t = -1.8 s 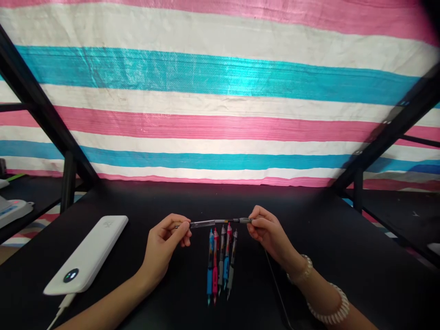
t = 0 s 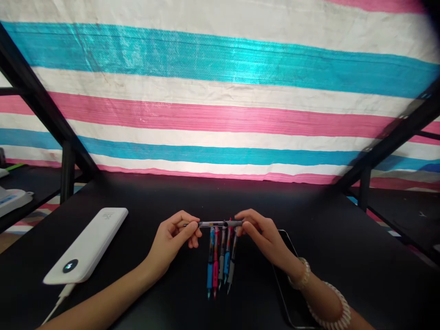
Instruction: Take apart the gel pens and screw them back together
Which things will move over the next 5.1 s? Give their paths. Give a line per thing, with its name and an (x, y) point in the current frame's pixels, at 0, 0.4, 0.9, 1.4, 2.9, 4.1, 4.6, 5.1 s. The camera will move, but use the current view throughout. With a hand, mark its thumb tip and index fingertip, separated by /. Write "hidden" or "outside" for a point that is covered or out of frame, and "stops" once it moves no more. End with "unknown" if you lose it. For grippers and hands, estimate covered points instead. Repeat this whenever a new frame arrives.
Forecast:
grey gel pen: (215, 224) (216, 223) (215, 225) (214, 227) (190, 249) (165, 241) (147, 248) (147, 243)
left hand: (199, 222)/(199, 225) (199, 220)/(199, 223) (199, 221)/(200, 223) (199, 223)/(200, 220) (194, 213)/(192, 208) (182, 208)/(175, 210) (165, 220)/(166, 214) (165, 213)/(167, 207)
right hand: (240, 221)/(238, 222) (237, 227)/(237, 223) (238, 225)/(242, 236) (235, 227)/(245, 246) (234, 231)/(231, 240) (231, 236)/(230, 243) (231, 237)/(230, 245) (232, 233)/(231, 241)

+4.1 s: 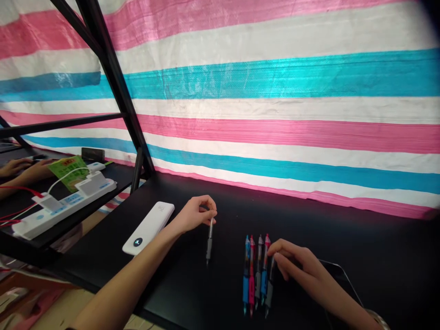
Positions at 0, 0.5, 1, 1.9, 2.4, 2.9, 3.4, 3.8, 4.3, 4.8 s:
grey gel pen: (210, 240) (191, 243) (192, 237) stops
blue gel pen: (246, 273) (246, 273) (246, 273) (254, 261) (251, 262) (256, 243) stops
left hand: (222, 213)/(215, 213) (205, 221)/(206, 215) (204, 214)/(206, 209) (248, 257)/(254, 255) (254, 265)/(249, 263) (240, 244)/(247, 238) (239, 243)/(246, 239) (241, 242)/(247, 240) stops
right hand: (273, 252)/(269, 261) (272, 254)/(269, 263) (274, 250)/(271, 259) (271, 258)/(279, 281) (265, 264)/(270, 275) (275, 247)/(274, 252) (275, 248)/(276, 253) (282, 240)/(285, 262) (281, 241)/(288, 262) (280, 242)/(289, 267)

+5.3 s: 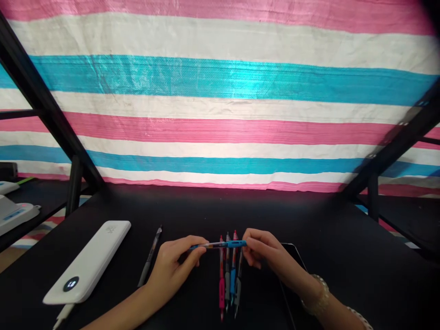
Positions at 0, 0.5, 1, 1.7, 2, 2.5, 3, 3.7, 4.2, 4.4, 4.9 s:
blue gel pen: (219, 245) (219, 244) (218, 243) (219, 245) (218, 246) (219, 245) (222, 237) stops
left hand: (205, 245)/(210, 247) (204, 245)/(210, 247) (204, 245)/(210, 246) (202, 245)/(208, 246) (204, 246)/(209, 247) (203, 245)/(209, 248) (194, 235)/(200, 242) (191, 235)/(197, 242) (191, 235)/(196, 241) (192, 235)/(197, 242) (194, 236)/(199, 244)
right hand: (242, 239)/(249, 255) (242, 238)/(249, 252) (242, 238)/(246, 252) (243, 237)/(250, 255) (243, 238)/(251, 257) (243, 239)/(249, 252) (256, 238)/(262, 238) (262, 234)/(267, 233) (263, 236)/(268, 235) (263, 236)/(267, 235) (258, 238)/(263, 238)

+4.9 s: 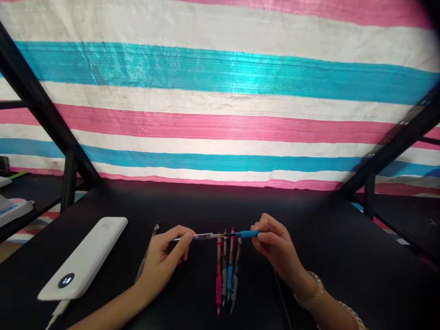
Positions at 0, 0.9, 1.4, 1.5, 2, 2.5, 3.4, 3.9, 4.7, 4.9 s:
blue gel pen: (218, 236) (212, 239) (213, 241) (213, 241) (215, 244) (215, 244) (216, 252) (212, 246) (190, 261) (191, 261)
left hand: (191, 234)/(196, 242) (197, 237)/(202, 246) (198, 238)/(203, 247) (199, 237)/(203, 247) (201, 239)/(205, 248) (200, 239)/(205, 248) (201, 255)/(208, 249) (200, 244)/(201, 233) (195, 230)/(193, 218) (195, 231)/(194, 217)
right hand: (255, 236)/(261, 236) (239, 242)/(238, 236) (238, 242)/(236, 245) (238, 242)/(236, 240) (238, 242)/(239, 250) (238, 244)/(242, 253) (236, 248)/(254, 269) (233, 249)/(241, 277) (235, 243)/(231, 255) (234, 244)/(231, 255)

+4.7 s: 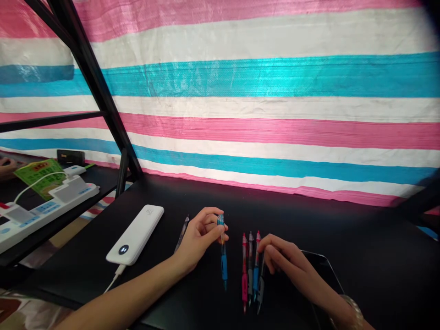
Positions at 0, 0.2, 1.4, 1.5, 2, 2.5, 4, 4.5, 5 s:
blue gel pen: (223, 251) (224, 252) (182, 242) (181, 245) (196, 230) stops
pink gel pen: (245, 271) (245, 271) (245, 271) (245, 271) (245, 271) (241, 270) (245, 243) stops
left hand: (226, 225)/(223, 214) (226, 226)/(224, 213) (198, 218)/(203, 206) (196, 222)/(201, 211) (211, 231)/(216, 218) (246, 274)/(248, 276) (233, 248)/(234, 245) (230, 247)/(232, 246) (229, 244)/(231, 247)
right hand: (264, 244)/(259, 256) (264, 245)/(259, 256) (260, 250)/(260, 261) (261, 251)/(260, 261) (261, 247)/(260, 258) (266, 238)/(267, 248) (267, 239)/(272, 257) (269, 238)/(273, 261) (266, 240)/(270, 251)

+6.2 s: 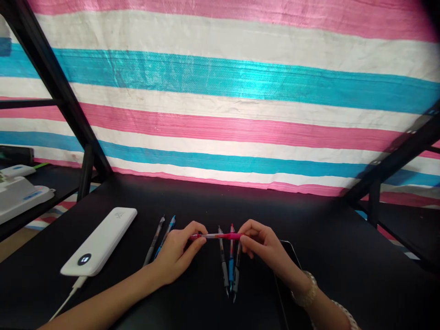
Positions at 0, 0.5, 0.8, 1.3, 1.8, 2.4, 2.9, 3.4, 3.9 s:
left hand: (204, 237)/(207, 239) (198, 225)/(200, 230) (197, 227)/(200, 232) (198, 229)/(201, 234) (206, 234)/(205, 242) stops
right hand: (238, 235)/(242, 241) (255, 230)/(259, 229) (257, 231)/(260, 230) (254, 231)/(258, 231) (236, 239)/(238, 242) (236, 240)/(238, 243) (234, 242)/(234, 243) (234, 241)/(237, 241) (235, 241)/(241, 250)

